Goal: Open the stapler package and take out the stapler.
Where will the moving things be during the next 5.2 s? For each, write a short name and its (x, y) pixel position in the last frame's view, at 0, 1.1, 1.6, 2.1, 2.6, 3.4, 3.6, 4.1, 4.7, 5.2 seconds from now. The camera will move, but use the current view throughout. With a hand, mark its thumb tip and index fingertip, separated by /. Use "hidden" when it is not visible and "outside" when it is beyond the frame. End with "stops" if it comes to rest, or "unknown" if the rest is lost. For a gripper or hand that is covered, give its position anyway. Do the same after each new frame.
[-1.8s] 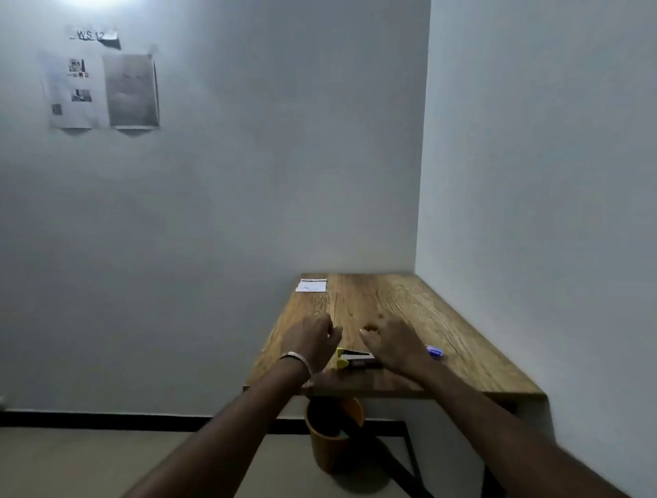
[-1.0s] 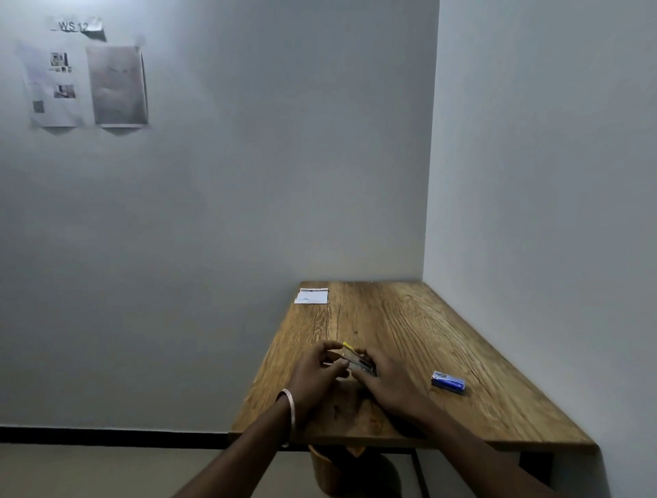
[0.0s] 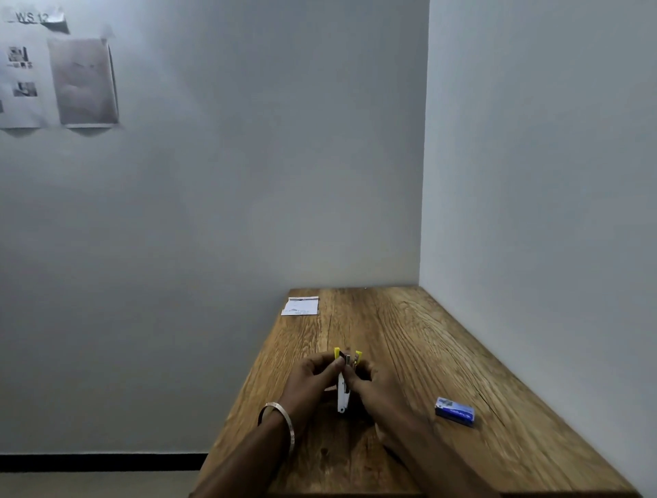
yellow and silver stapler: (345, 382) (342, 389) (345, 397) (352, 397) (354, 397) (348, 391) (350, 393) (354, 395) stops
left hand: (340, 359)/(351, 361) (308, 383)/(312, 369) (323, 400)/(327, 392) (354, 399)/(350, 388) (354, 399)/(351, 390) (346, 391)/(354, 366) (345, 386)/(352, 366) (353, 396)/(352, 380) stops
right hand: (340, 363)/(337, 364) (369, 380)/(374, 371) (375, 384)/(378, 376) (374, 388)/(373, 385) (358, 384)/(353, 375) (354, 392)/(341, 368) (362, 383)/(354, 372) (371, 392)/(362, 382) (391, 387)/(379, 386) (387, 383)/(372, 379)

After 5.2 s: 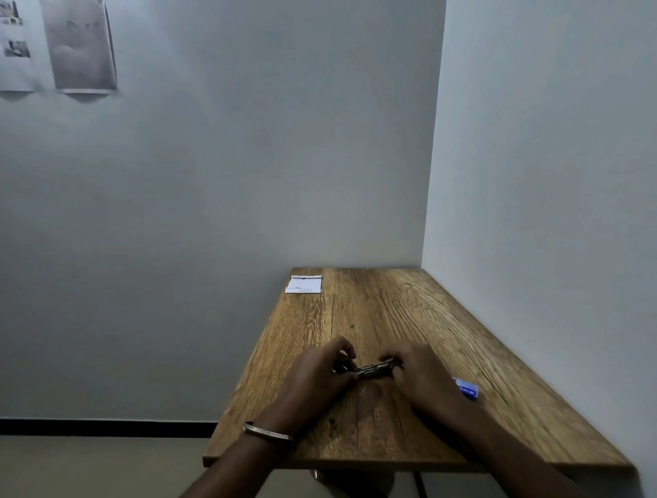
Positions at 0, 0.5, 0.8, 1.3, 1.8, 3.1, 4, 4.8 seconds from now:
yellow and silver stapler: (360, 372) (358, 371) (360, 371) (359, 370) (360, 370) (368, 347) (364, 349) (361, 370)
short strip of staples: hidden hidden hidden hidden hidden hidden (390, 377) (455, 356)
left hand: (355, 374)/(356, 354) (355, 374)/(355, 354) (356, 374)/(354, 353) (354, 372)/(355, 352) (356, 372)/(356, 351) (367, 352)/(371, 356) (359, 358)/(365, 351) (357, 372)/(361, 364)
right hand: (391, 360)/(376, 356) (387, 361)/(372, 358) (398, 364)/(380, 360) (391, 365)/(376, 363) (382, 366)/(367, 362) (378, 350)/(365, 345) (378, 364)/(369, 356) (464, 356)/(451, 355)

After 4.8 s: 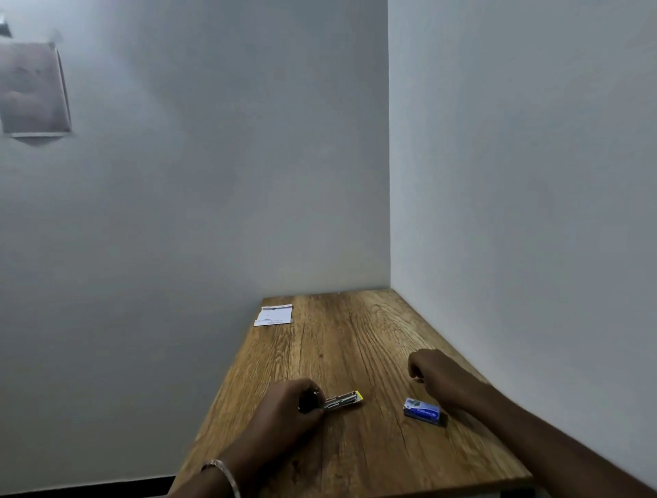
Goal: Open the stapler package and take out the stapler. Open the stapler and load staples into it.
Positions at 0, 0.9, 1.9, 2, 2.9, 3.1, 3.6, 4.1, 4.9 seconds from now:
yellow and silver stapler: (326, 405) (320, 405) (306, 413) stops
small blue staple box: (422, 411) (422, 411) (374, 423) stops
left hand: (322, 408)/(326, 399) (325, 409)/(323, 381) (358, 428)/(352, 397) (362, 427)/(355, 395) (361, 428)/(357, 403) stops
right hand: (429, 378)/(416, 378) (419, 368)/(412, 354) (370, 429)/(360, 389) (370, 431)/(359, 390) (380, 417)/(386, 414) (382, 415)/(385, 410) (380, 419)/(393, 407) (377, 414)/(397, 405) (380, 415)/(389, 415)

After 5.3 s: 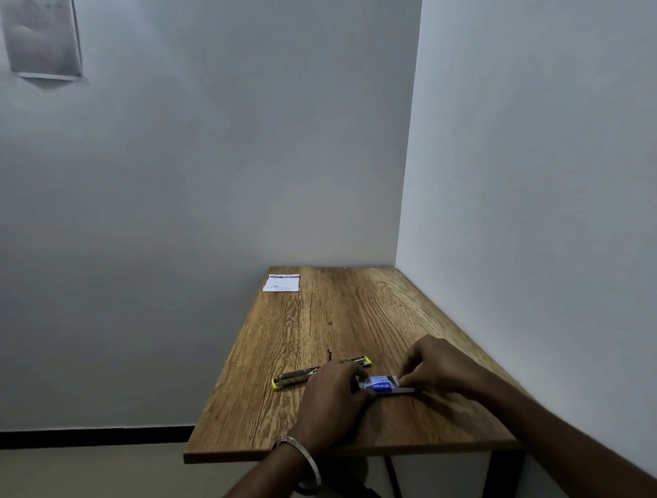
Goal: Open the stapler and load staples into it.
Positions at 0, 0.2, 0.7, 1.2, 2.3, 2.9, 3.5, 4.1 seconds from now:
short strip of staples: hidden hidden (396, 372) (397, 371) (393, 356) (346, 351) (342, 361) (340, 362)
left hand: (376, 384)/(370, 365) (376, 386)/(371, 366) (376, 385)/(370, 364) (376, 385)/(370, 364) (375, 376)/(371, 360) (315, 355)/(311, 347) (321, 365)/(317, 358) (319, 366)/(317, 360)
right hand: (398, 382)/(397, 380) (396, 381)/(398, 377) (400, 375)/(403, 375) (395, 371)/(398, 368) (392, 357)/(389, 352) (348, 350)/(342, 340) (346, 362)/(341, 346) (345, 363)/(338, 349)

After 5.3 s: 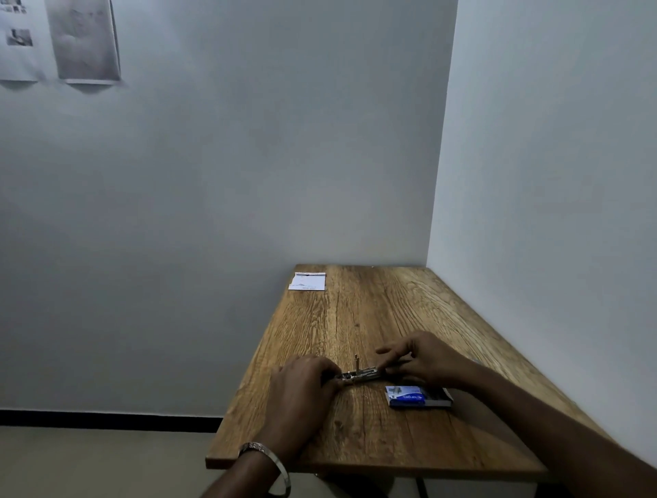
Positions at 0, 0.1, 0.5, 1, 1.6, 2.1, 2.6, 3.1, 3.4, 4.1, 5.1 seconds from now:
yellow and silver stapler: (348, 378) (347, 377) (348, 377) (348, 377) (347, 378) (349, 377) (351, 377) (353, 369) (368, 358) (370, 343) (427, 317)
left hand: (345, 373)/(344, 366) (344, 373)/(343, 366) (344, 374)/(343, 367) (344, 374)/(342, 367) (344, 373)/(343, 367) (344, 375)/(343, 366) (326, 385)/(322, 373) (354, 352)/(353, 347) (365, 355)/(368, 351) (381, 349)/(378, 349) (364, 339)/(362, 337)
right hand: (389, 371)/(378, 366) (396, 369)/(384, 364) (394, 349)/(386, 339) (369, 360)/(362, 352) (376, 369)/(374, 365) (400, 355)/(391, 331) (392, 373)/(387, 366) (383, 362)/(378, 354) (380, 364)/(371, 357) (377, 322)/(363, 341) (438, 280)/(406, 299)

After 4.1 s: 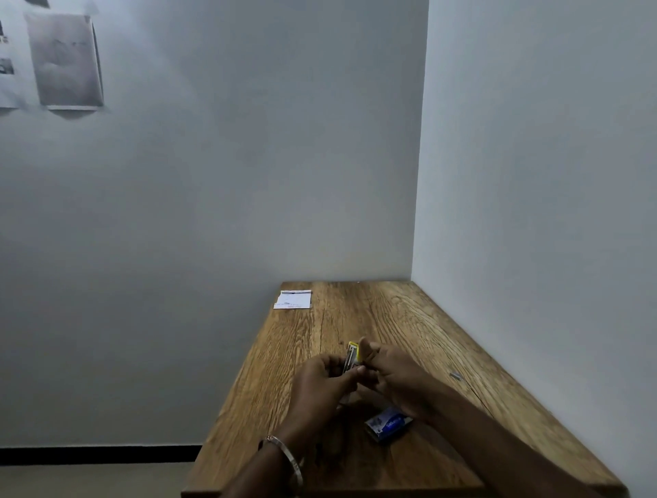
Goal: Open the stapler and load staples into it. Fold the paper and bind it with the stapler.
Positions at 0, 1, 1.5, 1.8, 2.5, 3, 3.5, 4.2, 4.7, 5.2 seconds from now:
yellow and silver stapler: (351, 362) (407, 333) (407, 370) (406, 373) (404, 378) (414, 382) stops
small white printed paper: (293, 300) (293, 300) (293, 300) (293, 300) (293, 300) (293, 300) (293, 300) (292, 303) (301, 330) (307, 380)
left hand: (361, 369)/(359, 368) (345, 359)/(343, 357) (342, 383)/(345, 378) (340, 384)/(343, 378) (336, 379)/(340, 377) (305, 337)/(298, 325) (291, 317)/(283, 301) (291, 317)/(284, 324) (294, 346)/(286, 356) (293, 396)/(301, 385)
right hand: (357, 342)/(344, 361) (415, 297)/(387, 316) (398, 373)/(396, 342) (396, 373)/(395, 343) (396, 361)/(398, 347) (347, 346)/(347, 316) (307, 323)/(306, 298) (299, 319)/(301, 318) (317, 351)/(320, 358) (328, 401)/(322, 391)

